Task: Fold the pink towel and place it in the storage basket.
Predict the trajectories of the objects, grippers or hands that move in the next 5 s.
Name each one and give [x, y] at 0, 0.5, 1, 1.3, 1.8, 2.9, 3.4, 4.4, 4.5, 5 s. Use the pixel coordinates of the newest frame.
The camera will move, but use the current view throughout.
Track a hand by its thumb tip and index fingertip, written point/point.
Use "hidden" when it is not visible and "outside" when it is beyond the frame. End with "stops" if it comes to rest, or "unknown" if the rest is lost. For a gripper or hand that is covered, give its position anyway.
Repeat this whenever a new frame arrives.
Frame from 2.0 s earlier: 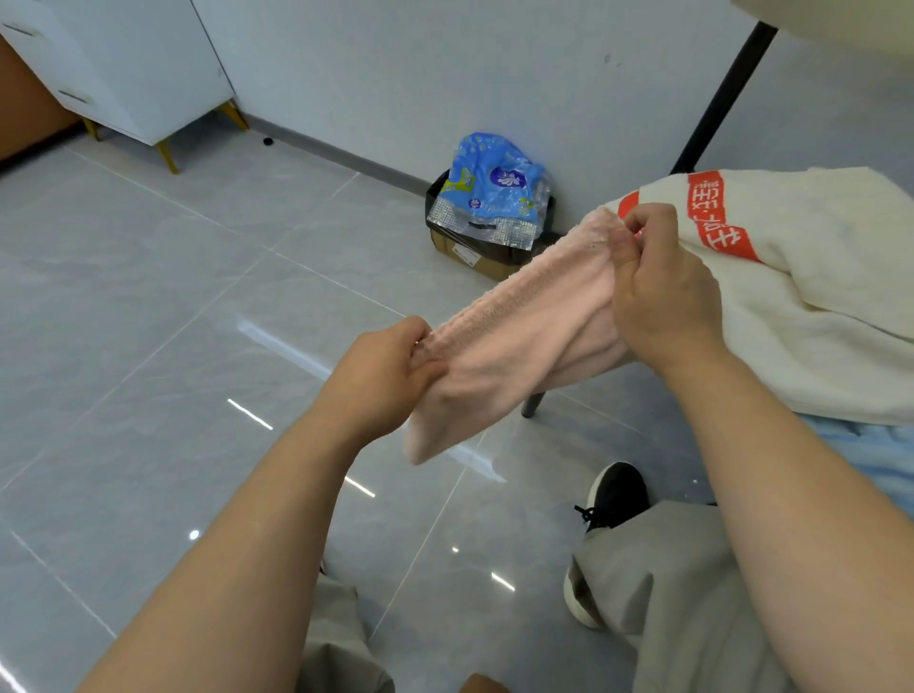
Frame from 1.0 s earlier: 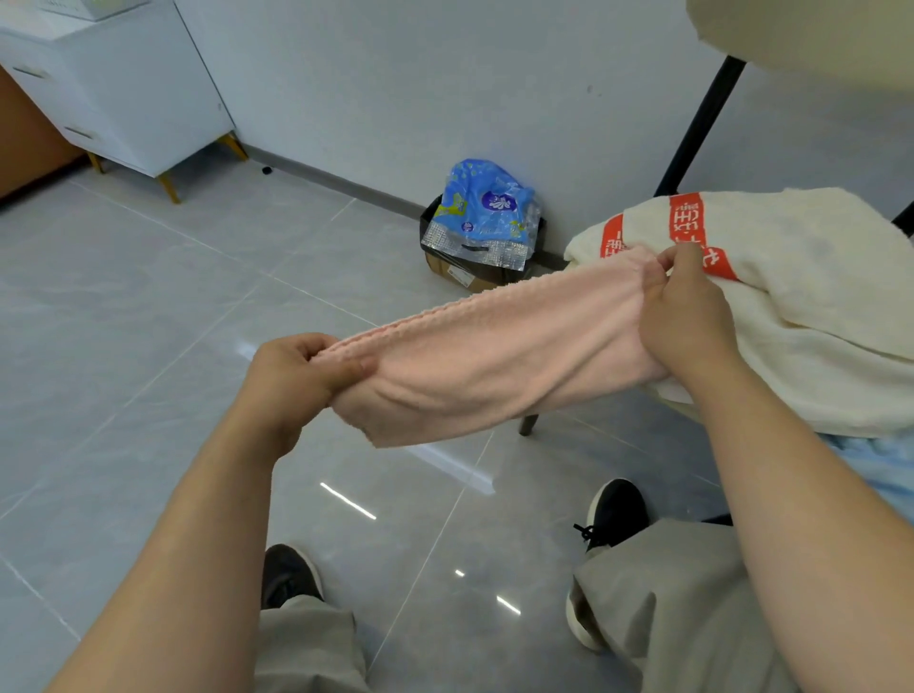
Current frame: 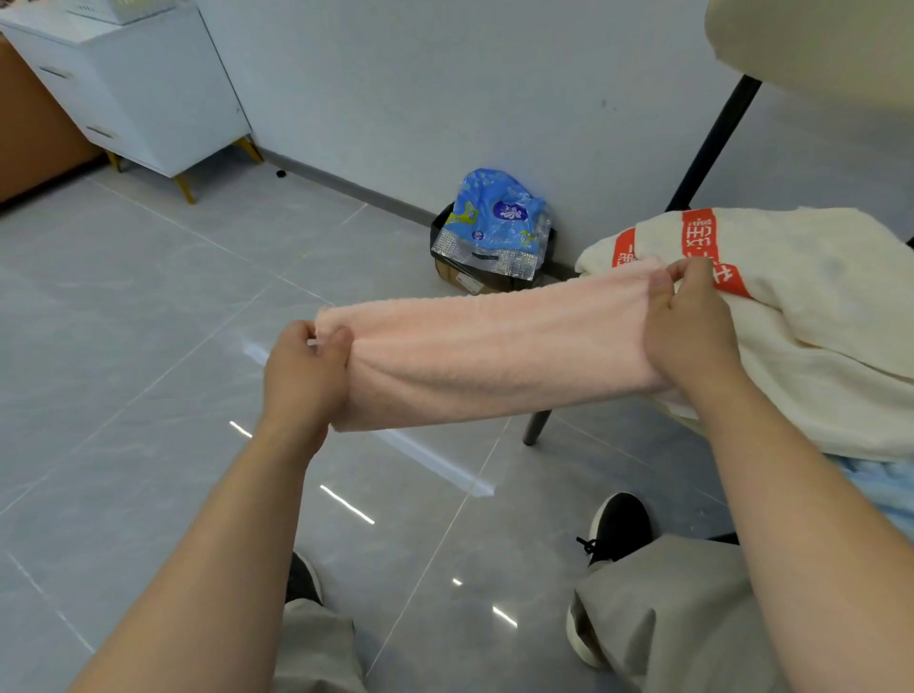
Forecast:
pink towel: [497, 350] [496, 350] [487, 380] [483, 370] [488, 379] [478, 430] [469, 432] [473, 429] [477, 410] [465, 406]
left hand: [338, 329]/[333, 334] [341, 326]/[334, 324] [355, 347]/[352, 324] [368, 369]/[330, 320] [371, 373]/[350, 311] [464, 408]/[464, 320] [466, 433]/[473, 320] [426, 419]/[465, 383] [417, 402]/[448, 385] [404, 377]/[421, 371]
right hand: [662, 266]/[664, 273] [673, 272]/[674, 282] [617, 304]/[609, 297] [619, 308]/[601, 282] [584, 330]/[598, 264] [479, 376]/[458, 324] [497, 391]/[469, 332] [518, 366]/[513, 369] [522, 364]/[517, 365] [517, 369]/[486, 362]

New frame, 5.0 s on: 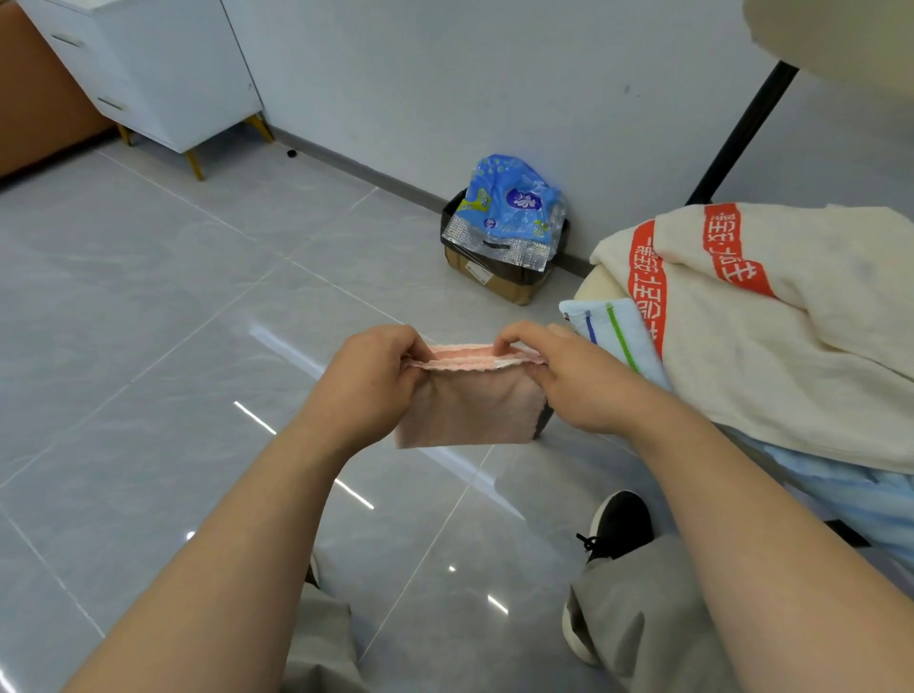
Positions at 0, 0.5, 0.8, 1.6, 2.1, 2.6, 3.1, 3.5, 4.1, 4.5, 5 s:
pink towel: [471, 397] [467, 412] [473, 422] [481, 361] [494, 364] [487, 363] [486, 365] [490, 356] [488, 318] stops
left hand: [410, 364]/[428, 359] [418, 370]/[409, 372] [421, 390]/[419, 364] [411, 292]/[412, 332] [447, 336]/[448, 338] [431, 308]/[427, 318] [443, 345]/[443, 339] [436, 347]/[444, 347] [414, 345]/[429, 323] [412, 335]/[428, 316] [418, 308]/[432, 291]
right hand: [527, 361]/[495, 352] [526, 386]/[529, 381] [532, 381]/[532, 371] [553, 285]/[556, 263] [552, 284]/[560, 275] [534, 303]/[532, 312] [520, 331]/[519, 339] [538, 348]/[534, 335] [554, 331]/[549, 314] [548, 327]/[531, 307] [552, 311]/[537, 290]

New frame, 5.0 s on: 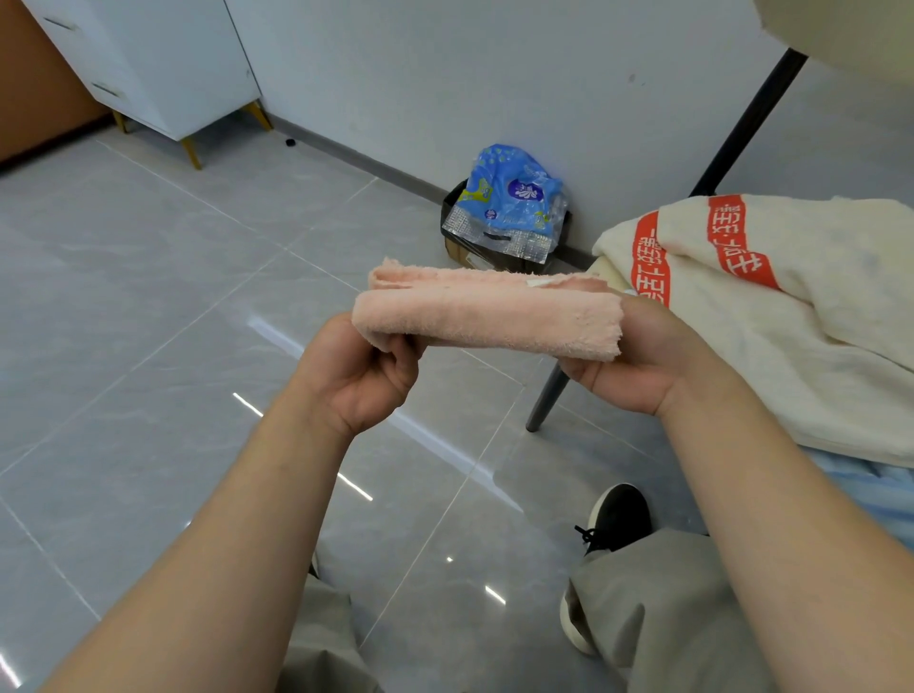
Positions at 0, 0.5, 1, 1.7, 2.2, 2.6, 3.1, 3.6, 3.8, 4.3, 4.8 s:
pink towel: [488, 310] [487, 358] [495, 353] [489, 298] [483, 331] [452, 366] [402, 519] outside hidden outside outside
left hand: [419, 297]/[432, 280] [415, 291]/[431, 325] [443, 361]/[444, 359] [418, 298]/[416, 299] [412, 348]/[406, 336] [385, 389]/[392, 366] [355, 530]/[347, 525] unknown
right hand: [555, 302]/[540, 280] [548, 287]/[521, 332] [539, 352]/[527, 334] [544, 275]/[547, 263] [532, 332]/[533, 314] [511, 382]/[503, 374] [451, 508]/[458, 502] outside outside outside outside

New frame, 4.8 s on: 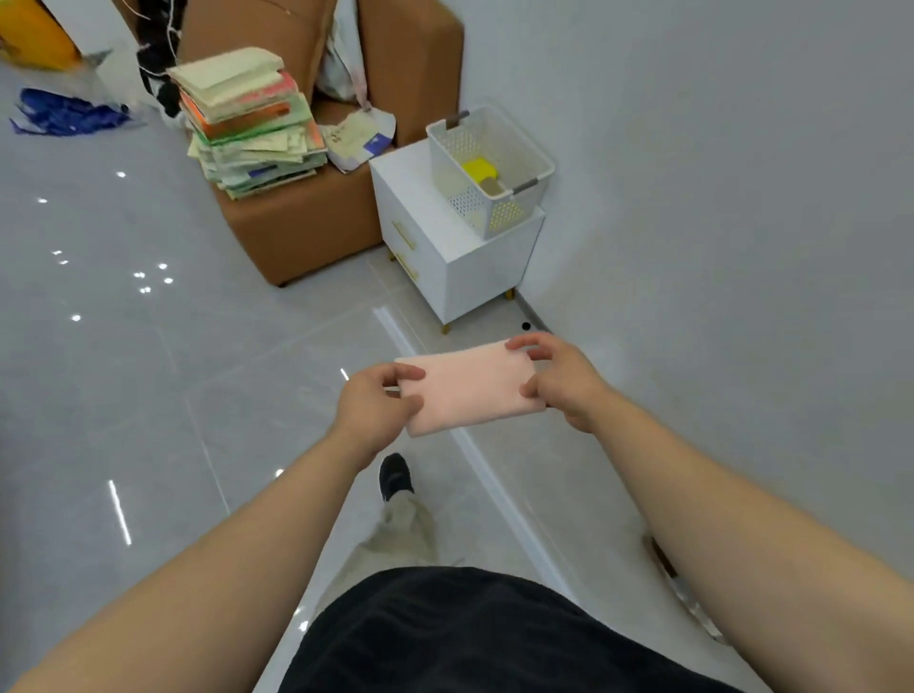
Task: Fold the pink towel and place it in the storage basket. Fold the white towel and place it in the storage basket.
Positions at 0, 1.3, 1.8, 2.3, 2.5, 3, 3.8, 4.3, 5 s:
pink towel: [470, 386] [469, 139] [465, 156] [460, 160] [462, 164] [461, 166] [470, 161] stops
left hand: [415, 402]/[423, 377] [458, 157]/[453, 146] unknown
right hand: [531, 395]/[507, 352] [480, 141]/[477, 141] [479, 150]/[477, 152] [481, 163]/[477, 158] [486, 168]/[481, 162] [488, 167]/[484, 163] [494, 130]/[491, 137] [499, 104]/[493, 117] [580, 333]/[574, 327]

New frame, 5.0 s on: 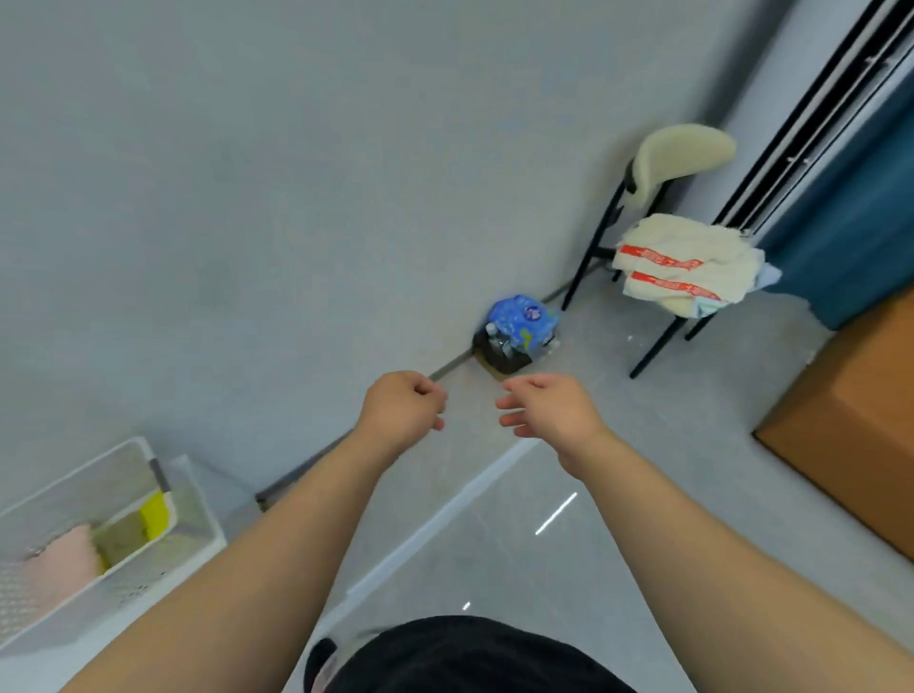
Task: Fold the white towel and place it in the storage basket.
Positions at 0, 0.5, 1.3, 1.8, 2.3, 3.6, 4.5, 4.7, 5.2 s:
white towel with red stripe: [690, 254] [690, 254] [690, 254] [690, 254] [690, 254] [689, 251] [723, 262] [709, 263] [718, 267]
left hand: [435, 400]/[442, 407] [752, 321]/[761, 324] [799, 213]/[808, 214] [804, 211]/[808, 211] [751, 265]/[755, 263] [744, 264]/[740, 259] [773, 249]/[760, 255] [772, 250]/[758, 250] [793, 258]/[756, 254]
right hand: [513, 387]/[501, 393] [845, 318]/[825, 322] [841, 208]/[831, 212] [807, 204]/[807, 208] [750, 253]/[743, 254] [743, 250]/[734, 248] [771, 249]/[772, 249] [757, 261]/[746, 242] [762, 248]/[761, 245]

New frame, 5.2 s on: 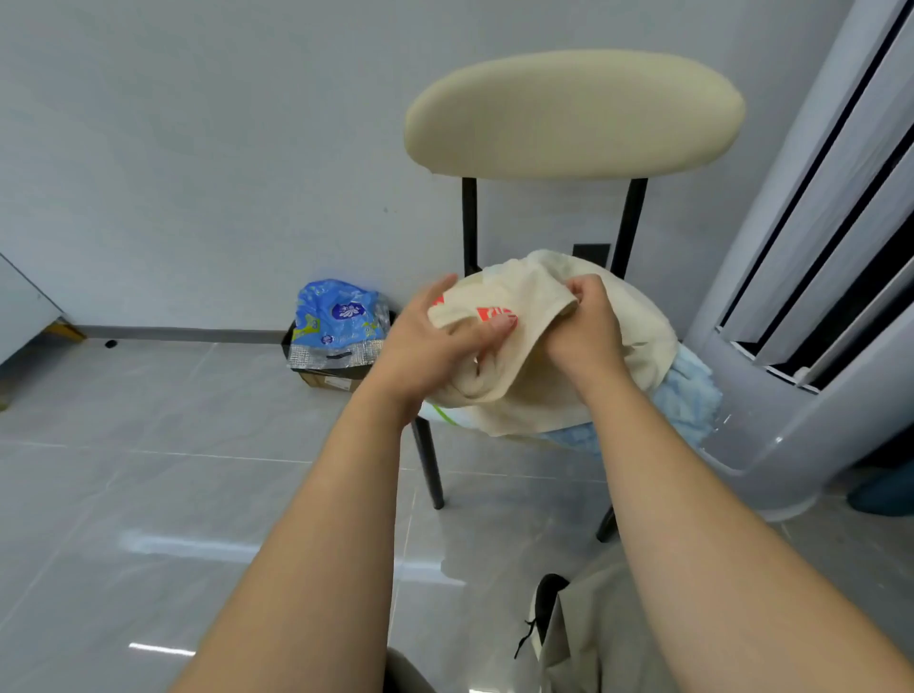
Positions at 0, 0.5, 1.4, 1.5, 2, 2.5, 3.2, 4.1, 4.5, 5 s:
white towel with red stripe: [500, 329] [483, 342] [341, 482] [331, 521] [318, 521] [308, 516] [310, 508] [316, 499] [320, 497] [326, 510]
left hand: [510, 323]/[460, 283] [471, 365]/[449, 371] [265, 468]/[277, 435] [234, 489]/[251, 451] [214, 457]/[231, 435] [218, 481]/[239, 467] [214, 459]/[207, 429] [245, 472]/[249, 445] [235, 468]/[266, 449] [249, 473]/[274, 467]
right hand: [539, 299]/[556, 297] [496, 320]/[516, 267] [334, 364]/[365, 383] [325, 385]/[349, 401] [288, 424]/[310, 436] [265, 497]/[295, 487] [267, 460]/[251, 440] [287, 433]/[292, 417] [293, 425]/[285, 398] [306, 443]/[282, 432]

